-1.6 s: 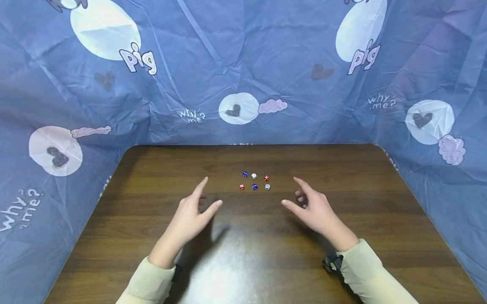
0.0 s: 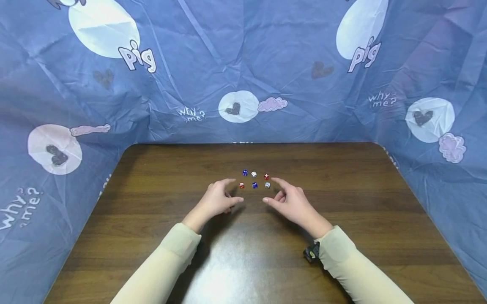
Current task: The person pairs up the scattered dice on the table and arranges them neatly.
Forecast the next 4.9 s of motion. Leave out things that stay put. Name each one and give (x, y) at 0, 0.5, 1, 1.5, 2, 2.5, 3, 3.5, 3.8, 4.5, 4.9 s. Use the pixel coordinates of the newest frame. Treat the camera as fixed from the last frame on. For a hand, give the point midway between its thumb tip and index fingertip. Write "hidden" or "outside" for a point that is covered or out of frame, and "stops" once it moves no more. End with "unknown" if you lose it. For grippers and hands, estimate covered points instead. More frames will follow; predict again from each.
red die: (242, 185) (242, 185) (242, 185) (242, 185) (242, 185) (243, 185) (247, 197) (252, 208) stops
left hand: (237, 187) (239, 186) (241, 186) (242, 185) (242, 185) (241, 187) (245, 198) (249, 209) stops
right hand: (264, 187) (263, 188) (262, 188) (262, 188) (263, 189) (263, 190) (262, 192) (253, 203) (249, 209) stops

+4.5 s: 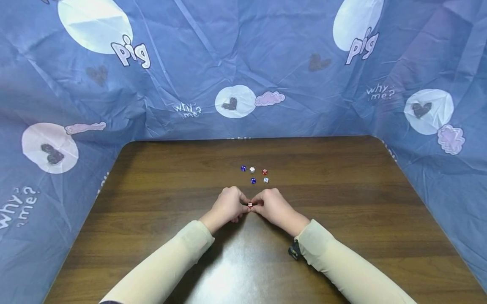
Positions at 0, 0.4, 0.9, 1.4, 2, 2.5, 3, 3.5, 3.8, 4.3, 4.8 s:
red die: (265, 171) (265, 171) (265, 171) (264, 172) (265, 172) (268, 171) (260, 196) (255, 205) stops
right hand: (247, 204) (247, 204) (264, 173) (261, 171) (261, 172) (264, 172) (255, 196) (251, 205) stops

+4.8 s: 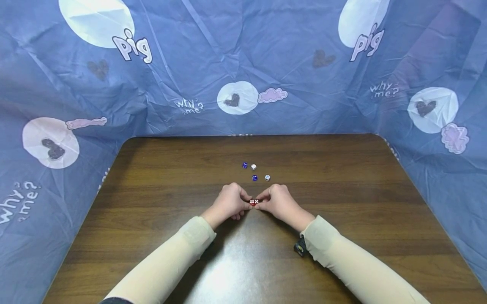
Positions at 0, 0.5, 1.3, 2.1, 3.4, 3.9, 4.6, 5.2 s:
blue die: (244, 165) (244, 165) (244, 165) (245, 165) (244, 175) (249, 188) stops
left hand: (251, 203) (245, 199) (240, 166) (245, 166) (243, 177) (248, 189) stops

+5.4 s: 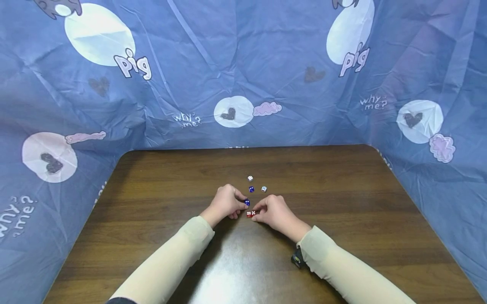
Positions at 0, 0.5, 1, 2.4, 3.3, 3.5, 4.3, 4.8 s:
blue die: (251, 189) (251, 189) (251, 189) (251, 189) (252, 190) (251, 189) (252, 192) (255, 199)
right hand: (249, 212) (249, 212) (249, 212) (249, 190) (247, 188) (247, 188) (248, 191) (250, 198)

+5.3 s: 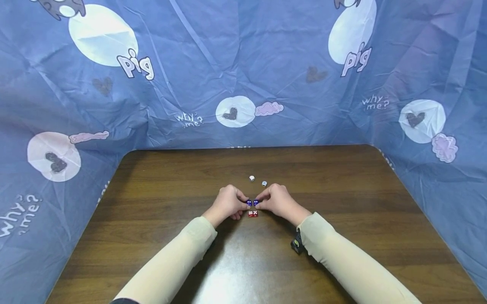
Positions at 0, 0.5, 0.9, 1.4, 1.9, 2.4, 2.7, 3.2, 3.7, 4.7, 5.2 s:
left hand: (248, 202) (248, 201) (249, 203) (249, 204) (248, 203) (243, 192) (243, 184) (246, 179) stops

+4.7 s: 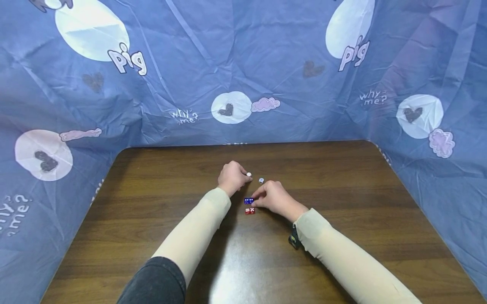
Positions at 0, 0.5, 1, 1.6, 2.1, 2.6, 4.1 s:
white die: (249, 175) (248, 175) (245, 179) (245, 191) stops
left hand: (247, 176) (246, 176) (244, 181) (244, 191) stops
right hand: (248, 199) (248, 200) (248, 200) (248, 200) (248, 200) (248, 199) (262, 181)

